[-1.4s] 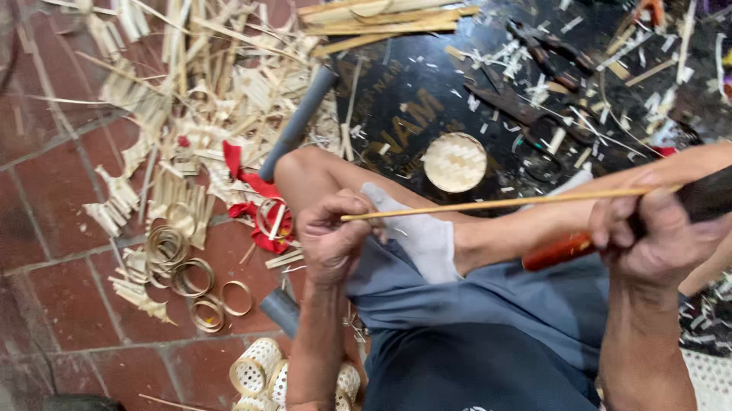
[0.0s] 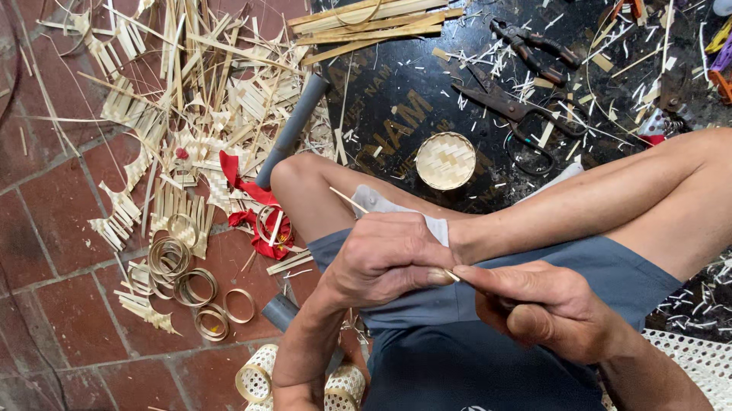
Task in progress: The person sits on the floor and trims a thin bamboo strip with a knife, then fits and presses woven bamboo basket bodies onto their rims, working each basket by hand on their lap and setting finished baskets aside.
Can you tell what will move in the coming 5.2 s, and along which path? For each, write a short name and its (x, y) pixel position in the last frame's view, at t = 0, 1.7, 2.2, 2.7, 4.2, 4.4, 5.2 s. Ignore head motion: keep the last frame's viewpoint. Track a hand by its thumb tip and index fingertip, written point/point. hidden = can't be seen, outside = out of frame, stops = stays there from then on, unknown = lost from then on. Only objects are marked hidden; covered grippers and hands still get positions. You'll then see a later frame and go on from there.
thin bamboo strip: (395, 235) (263, 211) (329, 156) (475, 116) (545, 234) (553, 269) (436, 226)
knife with red handle: (509, 306) (428, 88) (606, 24) (632, 53) stops
long gray plastic pipe: (292, 130) (292, 130) (292, 130) (292, 130) (416, 187) (424, 198) (504, 249)
left hand: (450, 280)/(452, 264) (259, 201)/(259, 194) (297, 156)/(303, 153) (362, 108)/(343, 79) (400, 208)/(428, 208) (399, 216)/(444, 213) (456, 266)/(459, 258)
right hand: (524, 324)/(465, 268) (388, 88)/(399, 67) (592, 11)/(601, 5) (471, 79)/(477, 70) (697, 273)/(656, 253) (707, 325)/(678, 297) (395, 228)/(374, 203)

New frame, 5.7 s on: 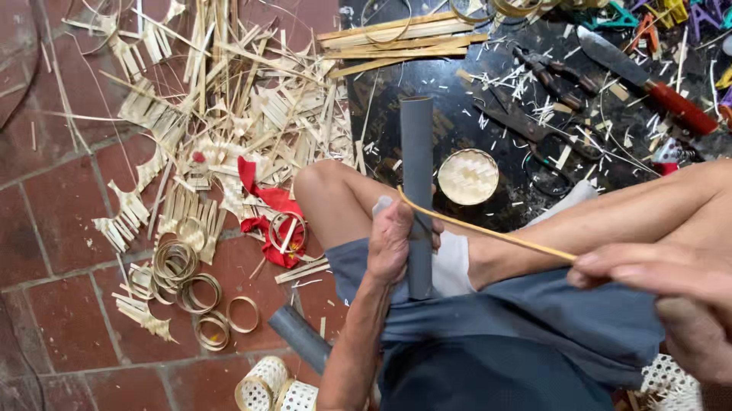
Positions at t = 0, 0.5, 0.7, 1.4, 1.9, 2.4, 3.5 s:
thin bamboo strip: (492, 233) (553, 263) (563, 297) (438, 225) (470, 263) (471, 341) (469, 214)
long gray plastic pipe: (417, 196) (430, 225) (440, 259) (461, 201) (464, 243) (497, 353) (478, 207)
left hand: (404, 209)/(431, 194) (400, 231)/(453, 233) (411, 262)/(459, 269) (448, 228)/(449, 201) (435, 250)/(475, 262) (482, 345)/(527, 333) (458, 226)/(446, 185)
right hand: (681, 301)/(627, 267) outside/(691, 289) outside/(707, 320) (461, 284)/(449, 250) (543, 241)/(536, 237) (496, 287)/(479, 287) (476, 222)/(461, 193)

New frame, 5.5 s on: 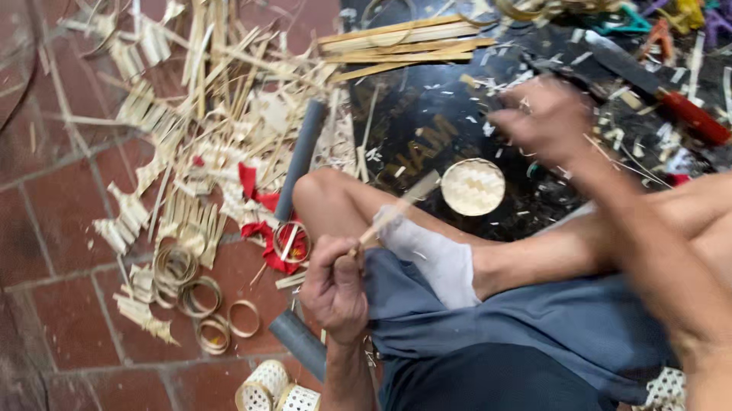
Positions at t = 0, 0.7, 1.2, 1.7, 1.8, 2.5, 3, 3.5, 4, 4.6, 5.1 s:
thin bamboo strip: (389, 215) (394, 223) (395, 232) (393, 237) (393, 240) (370, 256) (366, 221) (384, 220) (376, 213) (432, 207) (496, 228)
dark-handled cutting pliers: (568, 80) (477, 245) (472, 275) (473, 276) (472, 279) (509, 234) (462, 246) (465, 258) (488, 239) (577, 79) (577, 79)
left hand: (356, 254)/(361, 242) (428, 248)/(429, 243) (432, 263)/(430, 265) (436, 268)/(430, 268) (436, 270)/(430, 272) (333, 205)/(340, 189) (421, 235)/(422, 228) (424, 243)/(422, 243) (384, 247)/(382, 249) (317, 201)/(333, 187) (378, 222)/(390, 220)
right hand: (498, 136)/(493, 118) (516, 268)/(498, 248) (503, 302)/(488, 299) (501, 303)/(490, 297) (501, 309)/(489, 307) (521, 257)/(511, 233) (482, 266)/(485, 253) (488, 287)/(489, 280) (495, 241)/(484, 233) (551, 153)/(528, 154) (606, 207)/(583, 202)

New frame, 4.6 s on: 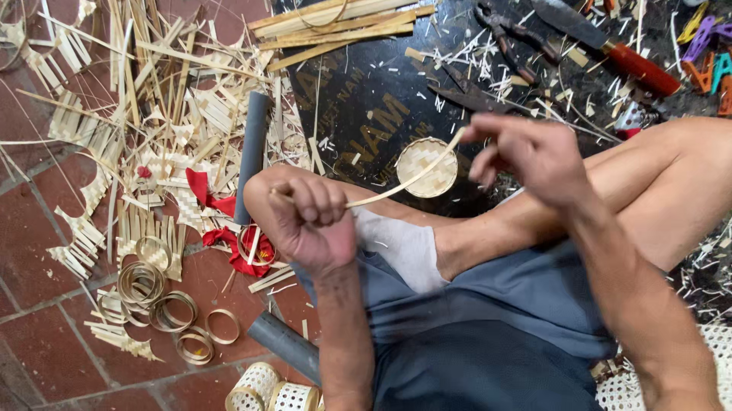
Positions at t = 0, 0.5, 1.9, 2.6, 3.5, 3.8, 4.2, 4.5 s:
thin bamboo strip: (389, 193) (447, 210) (421, 140) (421, 140) (420, 139) (420, 136) (419, 133) (396, 186)
small woven bamboo basket: (427, 168) (427, 168) (419, 168) (420, 166) (419, 164) (419, 160) (419, 161) (402, 220)
left hand: (267, 202)/(281, 186) (325, 219)/(337, 215) (422, 195)/(421, 195) (407, 209)/(413, 201) (404, 201)/(415, 193) (404, 201)/(419, 190) (403, 209)/(420, 193) (390, 269)/(402, 247)
right hand: (503, 123)/(482, 126) (554, 175)/(533, 172) (449, 204)/(444, 195) (432, 198)/(433, 188) (441, 197)/(437, 190) (436, 187)/(437, 185) (440, 201)/(431, 185) (439, 263)/(420, 243)

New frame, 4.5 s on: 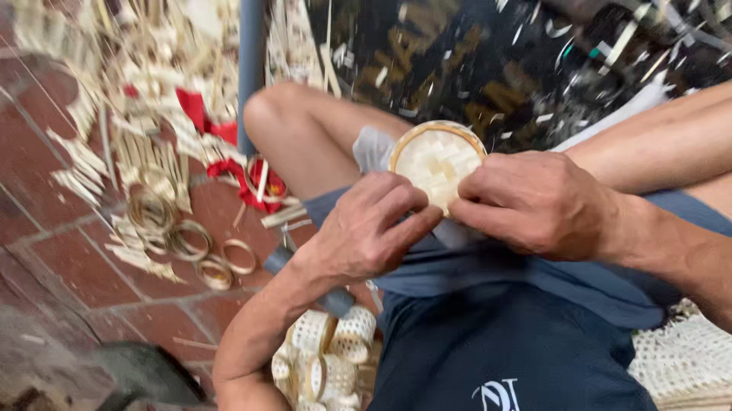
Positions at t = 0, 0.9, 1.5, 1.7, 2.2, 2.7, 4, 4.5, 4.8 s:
thin bamboo strip: (437, 127) (442, 144) (439, 135) (433, 139) (408, 161) (424, 157) (417, 139) (420, 125) (415, 122)
small woven bamboo basket: (437, 167) (442, 175) (443, 172) (438, 174) (418, 183) (421, 180) (416, 170) (426, 166) (420, 164)
left hand: (420, 227)/(438, 205) (440, 241)/(448, 216) (447, 232)/(458, 209) (442, 235)/(455, 213) (417, 252)/(434, 226) (413, 253)/(428, 229) (410, 234)/(419, 211) (431, 223)/(426, 216) (410, 222)/(415, 207)
right hand: (482, 226)/(461, 203) (490, 230)/(470, 210) (456, 158)/(470, 126) (467, 169)/(480, 146) (444, 177)/(430, 151) (476, 236)/(448, 220) (451, 221)/(442, 205) (472, 213)/(450, 200) (462, 215)/(449, 201)

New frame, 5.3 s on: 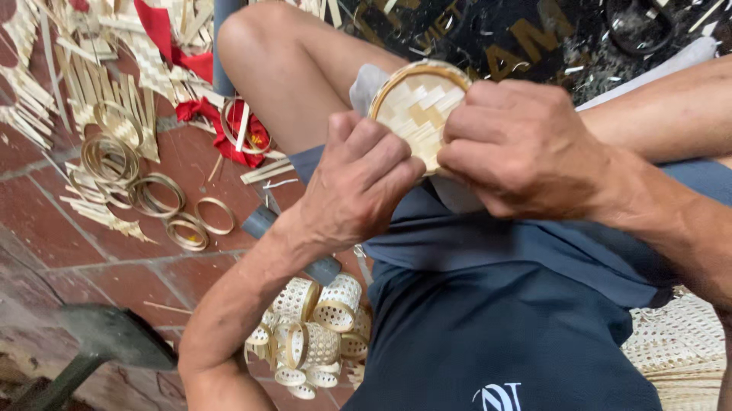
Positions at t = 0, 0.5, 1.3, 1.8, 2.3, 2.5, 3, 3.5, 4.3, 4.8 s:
thin bamboo strip: (421, 67) (419, 85) (413, 85) (416, 86) (430, 108) (434, 113) hidden hidden hidden hidden
small woven bamboo basket: (421, 116) (422, 124) (414, 124) (419, 121) (429, 137) (431, 134) (458, 143) (432, 145) outside outside
left hand: (413, 181)/(422, 161) (430, 187)/(427, 179) (422, 189)/(424, 181) (424, 188)/(427, 181) (412, 224)/(434, 195) (415, 228)/(433, 195) (405, 204)/(417, 168) (390, 193)/(376, 145) (427, 14)/outside outside
right hand: (453, 171)/(447, 155) (478, 184)/(449, 164) (458, 186)/(474, 174) (459, 183)/(474, 170) (476, 197)/(483, 185) (487, 203)/(485, 186) (509, 181)/(530, 116) (470, 196)/(493, 132) outside outside

